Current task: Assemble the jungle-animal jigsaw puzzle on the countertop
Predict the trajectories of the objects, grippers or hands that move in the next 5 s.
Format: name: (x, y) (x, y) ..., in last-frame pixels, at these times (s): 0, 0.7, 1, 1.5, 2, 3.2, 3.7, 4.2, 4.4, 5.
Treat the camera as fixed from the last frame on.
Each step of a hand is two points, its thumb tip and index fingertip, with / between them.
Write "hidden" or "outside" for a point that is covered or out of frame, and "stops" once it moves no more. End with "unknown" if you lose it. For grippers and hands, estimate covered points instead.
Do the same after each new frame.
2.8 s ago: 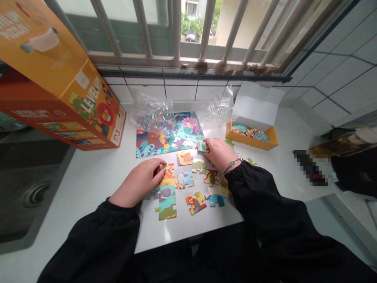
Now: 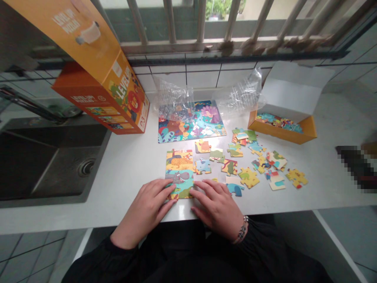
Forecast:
left hand: (172, 200)/(176, 189) (174, 199)/(176, 190) (174, 198)/(177, 190) (175, 198)/(180, 189) (178, 195)/(183, 181) (193, 188)/(187, 165) (193, 188)/(188, 166) (193, 188)/(188, 168) (188, 189)/(187, 180) (188, 188)/(188, 181)
right hand: (194, 207)/(191, 193) (194, 207)/(187, 194) (194, 208)/(187, 194) (194, 208)/(187, 194) (194, 208)/(187, 194) (233, 198)/(229, 197) unknown

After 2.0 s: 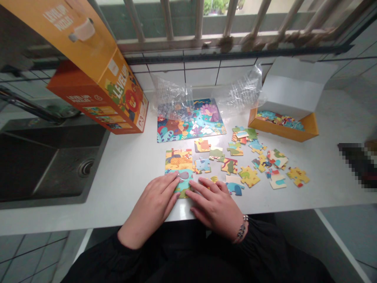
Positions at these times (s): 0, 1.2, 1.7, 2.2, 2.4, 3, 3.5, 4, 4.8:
green treetop puzzle piece: (217, 154) (217, 154) (217, 154) (217, 154) (217, 154) (217, 154) (214, 150) (170, 149) (166, 150)
left hand: (178, 195)/(183, 181) (192, 188)/(186, 165) (193, 188)/(187, 166) (192, 188)/(187, 168) (188, 189)/(186, 179) stops
right hand: (193, 208)/(186, 193) (233, 198)/(228, 197) unknown

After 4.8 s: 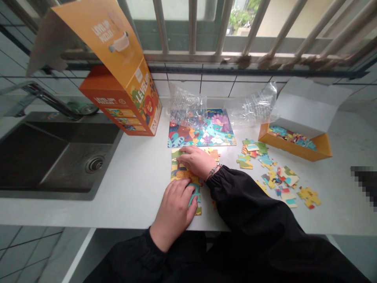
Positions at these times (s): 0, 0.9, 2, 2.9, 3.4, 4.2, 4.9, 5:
green crocodile puzzle piece: (244, 161) (244, 161) (244, 161) (244, 161) (246, 161) (206, 200) (206, 206) (206, 206)
left hand: (194, 197)/(196, 190) (184, 175)/(182, 163) (194, 180)/(189, 159) (171, 173)/(179, 160) (186, 182)/(193, 170) (186, 182)/(193, 170) (191, 183)/(194, 171) (199, 190)/(195, 171)
right hand: (181, 160)/(177, 162) (187, 159)/(180, 161) (251, 195)/(242, 190) (242, 161)/(249, 156) (243, 163)/(249, 158) (204, 209)/(205, 206) (202, 213)/(205, 209) (204, 212)/(204, 208)

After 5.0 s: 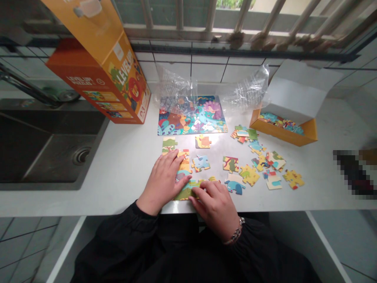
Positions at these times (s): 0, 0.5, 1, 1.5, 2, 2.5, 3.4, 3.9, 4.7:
yellow puzzle piece with green plant: (250, 175) (250, 175) (250, 175) (250, 175) (254, 176) (254, 172) (211, 191) (205, 190) (203, 190)
lion puzzle piece: hidden (215, 184) (222, 185) (224, 184) (224, 184) (224, 184) (224, 184) (224, 184) hidden
blue and cream puzzle piece: (235, 184) (235, 184) (235, 184) (235, 184) (235, 184) (235, 184) (235, 184) (235, 184) (251, 186)
left hand: (188, 176)/(184, 158) (191, 183)/(185, 157) (187, 181)/(182, 157) (187, 181)/(182, 158) (186, 180)/(182, 158) (186, 181)/(183, 157) (187, 182)/(185, 162) (195, 200)/(204, 189) (183, 198)/(184, 173)
right hand: (192, 197)/(193, 193) (216, 192)/(214, 191) (229, 188)/(226, 183) (255, 183)/(257, 173) (256, 182)/(262, 177) (259, 176)/(266, 162) (211, 196)/(208, 190) (215, 194)/(212, 187) (207, 203)/(202, 189)

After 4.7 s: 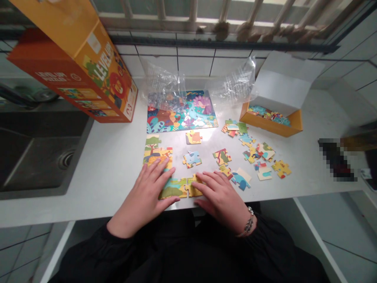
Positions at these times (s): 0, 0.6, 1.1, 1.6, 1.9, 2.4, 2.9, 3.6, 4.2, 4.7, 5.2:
yellow puzzle piece with green plant: (195, 186) (199, 185) (193, 186) (203, 185) stops
lion puzzle piece: hidden hidden hidden (220, 175) (220, 176) (222, 181) (223, 177) (227, 167) stops
cream, green and teal puzzle piece: (267, 151) (267, 151) (267, 151) (267, 151) (267, 151) (267, 151) (267, 151) (269, 149) (290, 152) (292, 152) (295, 152)
red and yellow patterned puzzle piece: hidden hidden hidden hidden hidden hidden hidden hidden (264, 150) (268, 151) (231, 165)
left hand: (176, 195)/(176, 171) (177, 188)/(175, 165) (184, 190)/(187, 172) (194, 197)/(202, 188) (193, 196)/(198, 189) stops
right hand: (199, 199)/(194, 185) (201, 195)/(193, 188) (200, 194)/(196, 186) (223, 181)/(226, 172) (218, 183)/(224, 173) (230, 189)/(224, 178) (232, 185)/(223, 181) (265, 155)/(270, 147) (283, 153)/(291, 153) (262, 154)/(268, 145) (232, 173)/(228, 159)

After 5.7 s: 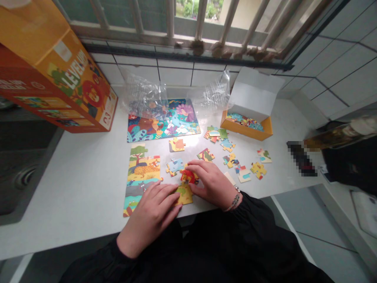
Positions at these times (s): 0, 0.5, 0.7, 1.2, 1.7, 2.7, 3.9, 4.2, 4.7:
red and yellow patterned puzzle piece: (189, 177) (192, 164) stops
green foliage puzzle piece: (221, 134) (221, 134) (221, 134) (223, 135) (233, 138) (203, 191) (204, 196) (240, 178) (272, 166)
left hand: (177, 205)/(181, 198) (178, 205)/(183, 195) (180, 207)/(185, 194) (187, 206)/(190, 192) (188, 197)/(189, 183) (179, 205)/(184, 194) (178, 205)/(184, 195) (178, 204)/(183, 197) (178, 205)/(182, 199)
right hand: (192, 182)/(184, 170) (239, 153)/(240, 146) (228, 145)/(226, 137) (222, 140)/(224, 138) (242, 137)/(240, 135) (220, 203)/(214, 204) (205, 199)/(199, 189) (238, 176)/(241, 164) (266, 165)/(273, 162)

